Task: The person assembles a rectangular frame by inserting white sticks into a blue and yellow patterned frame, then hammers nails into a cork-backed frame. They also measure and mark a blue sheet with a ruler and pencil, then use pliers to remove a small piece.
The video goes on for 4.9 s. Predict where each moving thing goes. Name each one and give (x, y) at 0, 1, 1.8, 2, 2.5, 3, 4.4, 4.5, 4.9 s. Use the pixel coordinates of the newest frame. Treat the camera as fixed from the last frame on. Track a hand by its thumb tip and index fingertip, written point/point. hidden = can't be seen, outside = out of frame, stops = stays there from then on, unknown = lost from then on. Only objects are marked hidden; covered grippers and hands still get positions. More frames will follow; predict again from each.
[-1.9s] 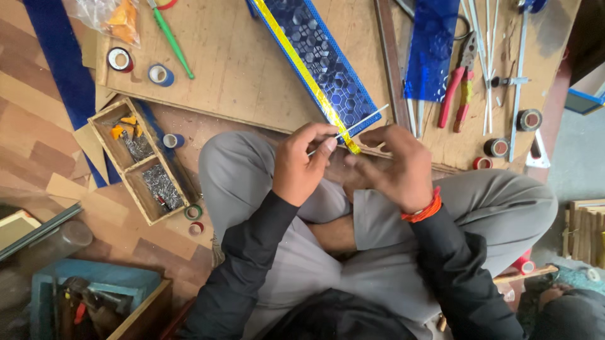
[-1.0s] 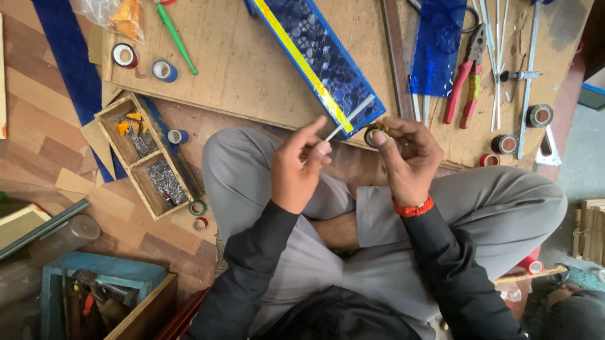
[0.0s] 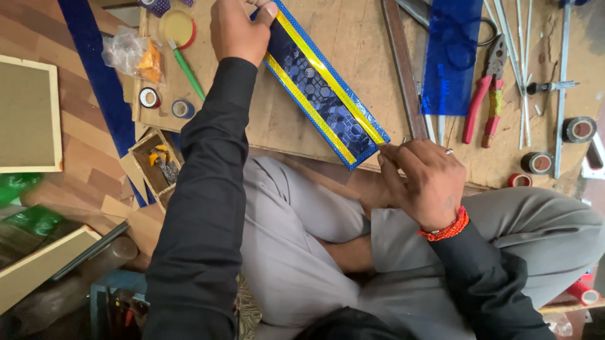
blue and yellow patterned box frame: (317, 80) (317, 80) (317, 80) (317, 80) (317, 80) (311, 87) (305, 72) (308, 74) (303, 76)
small roll of shiny yellow tape: (390, 156) (388, 150) (390, 151) (393, 150) (395, 150) (395, 145) (334, 146) stops
thin white stick-like blade: hidden hidden (369, 148) (372, 149) (371, 151) (308, 128) (270, 102) (279, 104) (280, 106)
left hand: (272, 1)/(254, 1) outside/(244, 5) (352, 163)/(366, 133) (344, 178)/(360, 154) (343, 180)/(360, 154) (338, 149)/(321, 131) (286, 120)/(280, 120) stops
right hand: (383, 158)/(385, 152) (383, 155)/(381, 146) (385, 152)/(397, 147) (388, 152)/(401, 147) (401, 143)/(410, 139) (402, 144)/(406, 128) (332, 154)/(329, 147) (333, 153)/(324, 144) (336, 154)/(323, 143)

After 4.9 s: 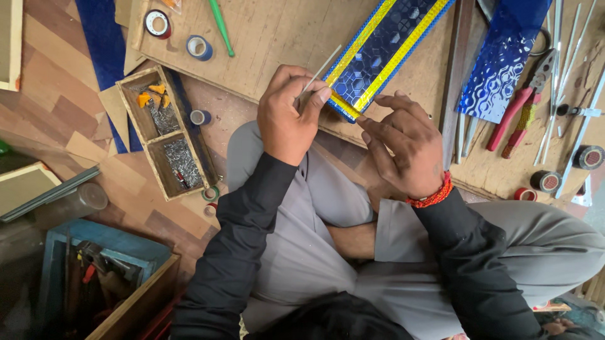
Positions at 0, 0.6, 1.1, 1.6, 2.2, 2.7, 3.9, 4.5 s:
blue and yellow patterned box frame: (388, 45) (388, 45) (388, 45) (388, 45) (388, 45) (400, 56) (379, 51) (379, 51)
small roll of shiny yellow tape: (370, 127) (372, 125) (374, 123) (390, 107) (343, 137) (297, 152) (340, 151) (342, 144)
thin white stick-like blade: (320, 71) (305, 40) (365, 105) (354, 108) (296, 119) (298, 168) hidden hidden
left hand: (326, 90)/(319, 85) (326, 75)/(291, 26) (340, 140)/(359, 101) (341, 140)/(344, 103) (327, 138)/(323, 135) (287, 153)/(282, 151) (322, 125)/(315, 124) (306, 94)/(295, 93)
right hand: (369, 136)/(361, 121) (368, 132)/(366, 124) (370, 128)/(387, 99) (392, 108)/(405, 83) (355, 153)/(350, 129) (410, 31)/(389, 26) (338, 161)/(344, 155) (341, 147)/(333, 133)

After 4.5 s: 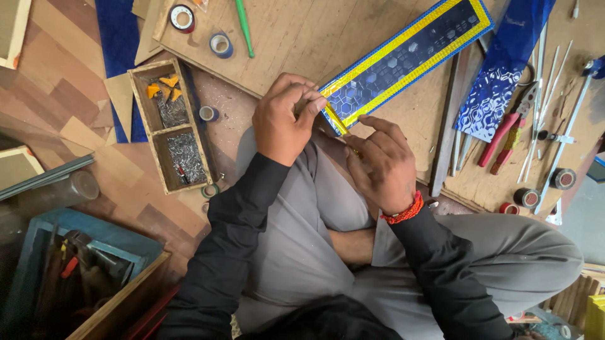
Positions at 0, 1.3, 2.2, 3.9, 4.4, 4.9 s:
small roll of shiny yellow tape: (354, 148) (357, 144) (387, 141) hidden (473, 163) (473, 163)
thin white stick-like blade: hidden (352, 124) (293, 63) hidden (263, 20) (263, 20)
arched board with black edging: hidden hidden hidden outside outside (326, 256)
left hand: (322, 99)/(312, 97) (320, 153)/(339, 126) (275, 83)/(281, 57) outside unknown
right hand: (351, 151)/(346, 137) (352, 146)/(358, 134) (387, 136)/(389, 126) unknown

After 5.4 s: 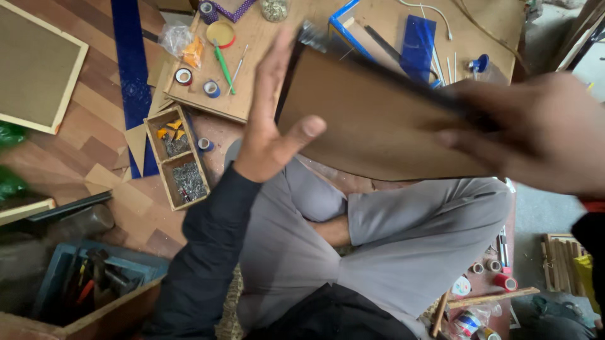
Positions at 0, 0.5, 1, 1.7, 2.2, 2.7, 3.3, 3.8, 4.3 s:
blue and yellow patterned box frame: (364, 36) (364, 36) (390, 47) (390, 93) (385, 85) (382, 97) (405, 98) (396, 99) (385, 101)
arched board with black edging: (388, 118) (357, 151) (354, 144) (373, 151) (363, 147) (368, 152) (376, 152) (368, 153) (361, 154)
left hand: (310, 124)/(276, 54) (288, 129)/(271, 112) (289, 115)/(274, 94) (309, 114)/(266, 50) (298, 110)/(276, 72) (303, 113)/(279, 66) (300, 104)/(288, 65) (203, 182)/(197, 173) (199, 178)/(195, 176)
right hand: (456, 139)/(456, 106) (411, 107)/(392, 67) (438, 100)/(424, 88) (529, 123)/(494, 101) (525, 104)/(487, 85) (514, 120)/(484, 96) (477, 182)/(500, 151) unknown

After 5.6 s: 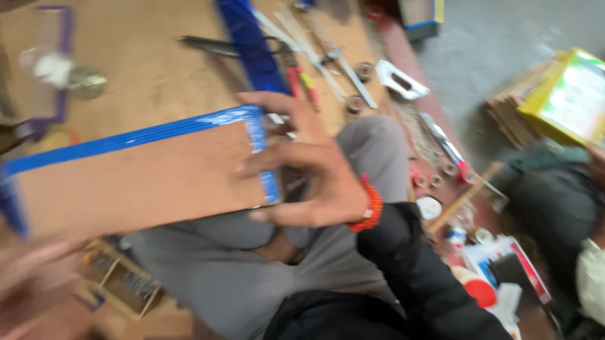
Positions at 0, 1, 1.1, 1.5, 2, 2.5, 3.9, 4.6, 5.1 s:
blue and yellow patterned box frame: (147, 175) (145, 183) (145, 183) (146, 173) (149, 173) (146, 175) (138, 209) (138, 210) (150, 194)
arched board with black edging: (203, 217) (147, 230) (143, 230) (143, 230) (149, 227) (151, 230) hidden hidden (156, 241)
hammer with wooden handle: (413, 252) (413, 252) (439, 220) (372, 199) (454, 183) (449, 171) (267, 91) (262, 97) (263, 69)
left hand: (123, 260)/(114, 254) (263, 204)/(250, 203) (265, 200)/(251, 200) (266, 196)/(255, 194) (270, 190)/(258, 190) (265, 193)/(237, 136) (264, 209)/(267, 182) (260, 209)/(259, 179) (267, 200)/(263, 181)
right hand: (260, 217)/(249, 174) (411, 185)/(427, 155) (429, 174)/(448, 146) (452, 229)/(410, 184) (458, 203)/(439, 174) (489, 192)/(481, 161) (291, 216)/(280, 154) (284, 214)/(262, 154) (295, 201)/(279, 139)

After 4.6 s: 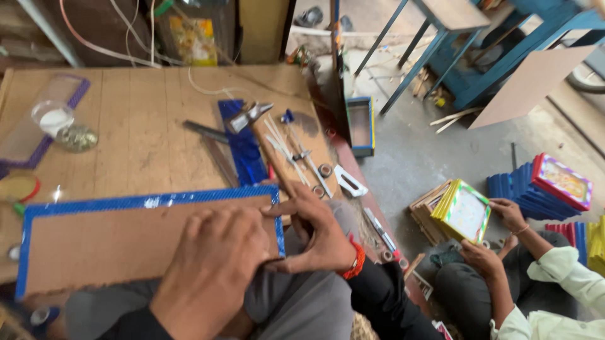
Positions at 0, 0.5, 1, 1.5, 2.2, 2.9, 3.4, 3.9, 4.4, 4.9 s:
blue and yellow patterned box frame: (151, 243) (164, 231) (166, 216) (186, 222) (197, 221) (187, 221) (184, 226) (181, 231) (182, 222) (179, 223)
arched board with black edging: hidden (157, 275) (159, 259) (193, 267) (198, 266) (191, 268) (162, 273) stops
hammer with wooden handle: (276, 168) (274, 157) (270, 165) (219, 202) (67, 237) (151, 204) (241, 190) (241, 215) (269, 274) (278, 275)
left hand: (259, 252)/(263, 226) (269, 242)/(268, 227) (275, 236)/(270, 221) outside outside outside (246, 266)/(252, 242) (274, 259)/(264, 258) (276, 252)/(270, 251) (271, 256)/(272, 217)
right hand: (271, 264)/(264, 209) (279, 254)/(275, 202) (279, 250)/(273, 198) (286, 254)/(281, 199) (292, 256)/(290, 199) (288, 257)/(287, 198) (285, 266)/(285, 205) (360, 250)/(377, 200) (393, 290)/(371, 252) (396, 293)/(378, 265)

